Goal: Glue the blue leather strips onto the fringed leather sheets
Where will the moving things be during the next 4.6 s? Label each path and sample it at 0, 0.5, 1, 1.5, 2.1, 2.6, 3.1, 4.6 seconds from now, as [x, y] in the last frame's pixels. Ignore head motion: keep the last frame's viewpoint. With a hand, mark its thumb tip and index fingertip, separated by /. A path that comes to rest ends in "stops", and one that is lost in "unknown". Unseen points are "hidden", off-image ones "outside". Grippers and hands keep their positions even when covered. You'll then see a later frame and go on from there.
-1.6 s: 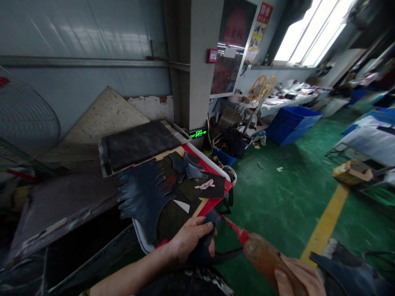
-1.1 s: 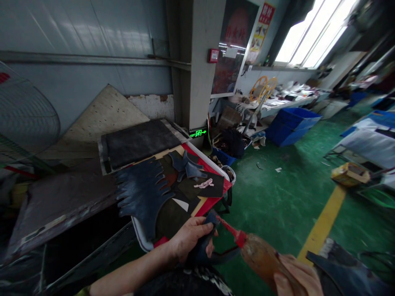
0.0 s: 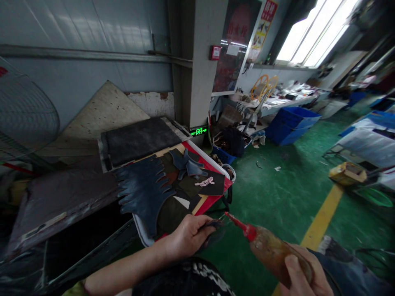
glue bottle with red nozzle: [273, 253] [262, 264] [263, 257] [249, 263] [243, 261] [243, 245] [214, 227] [161, 213]
blue leather strip: [211, 234] [210, 230] [213, 235] [209, 238] [206, 237] [199, 231] [170, 217] hidden
left hand: [215, 227]/[218, 233] [202, 227]/[214, 219] [202, 231]/[215, 223] [199, 233]/[211, 225] [197, 233]/[208, 225] [190, 231]/[200, 222] [182, 198]/[186, 201] [138, 212]/[141, 214]
right hand: [289, 255]/[284, 249] [275, 259]/[268, 254] [270, 255]/[267, 247] [255, 261]/[250, 251] [244, 265]/[243, 248] [243, 245]/[242, 236] [218, 223]/[215, 210] [161, 203]/[165, 203]

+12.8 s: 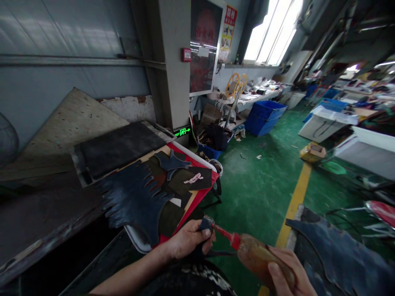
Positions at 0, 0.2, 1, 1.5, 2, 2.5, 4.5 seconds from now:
glue bottle with red nozzle: [259, 258] [261, 257] [270, 253] [252, 251] [251, 251] [243, 267] [252, 258]
blue leather strip: [204, 234] [205, 235] [205, 238] [204, 235] [201, 237] [199, 238] [189, 224]
left hand: [212, 230]/[210, 245] [212, 231]/[208, 247] [206, 238]/[210, 241] [195, 233]/[200, 230] [192, 237]/[197, 231] [191, 237]/[195, 232] [198, 195]/[201, 196]

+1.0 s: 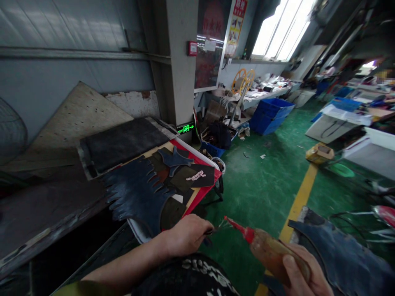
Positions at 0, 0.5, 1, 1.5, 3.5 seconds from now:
glue bottle with red nozzle: [273, 254] [255, 251] [253, 251] [244, 266] [253, 258]
blue leather strip: [207, 236] [205, 233] [203, 235] [200, 236] [191, 221]
left hand: [208, 236]/[212, 238] [197, 230]/[201, 227] [194, 234]/[199, 228] [192, 234]/[196, 229] [201, 192]/[204, 194]
right hand: [283, 255]/[280, 247] [265, 248]/[263, 242] [262, 248]/[260, 244] [254, 254]/[250, 250] [248, 260]/[250, 241]

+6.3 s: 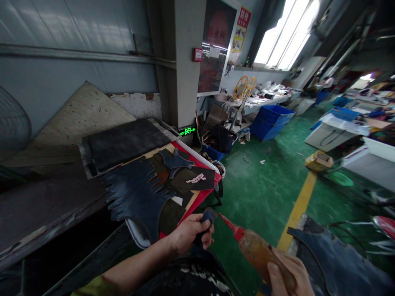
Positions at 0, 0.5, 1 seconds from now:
blue leather strip: [205, 226] [204, 229] [205, 235]
left hand: [212, 220]/[212, 230] [211, 225]/[211, 234] [215, 230]/[214, 239]
right hand: [270, 264]/[272, 256] [270, 268]/[272, 260] [264, 261]/[264, 252]

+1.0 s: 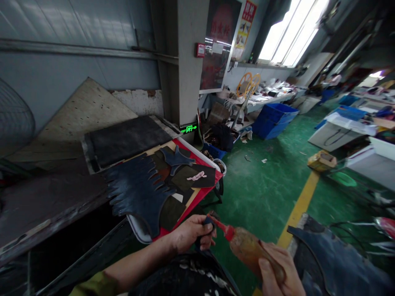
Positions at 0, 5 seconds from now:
glue bottle with red nozzle: [251, 251] [183, 235]
blue leather strip: [204, 231] [176, 209]
left hand: [214, 226]/[213, 235] [160, 215]/[172, 217]
right hand: [263, 257]/[263, 249] [182, 221]/[182, 209]

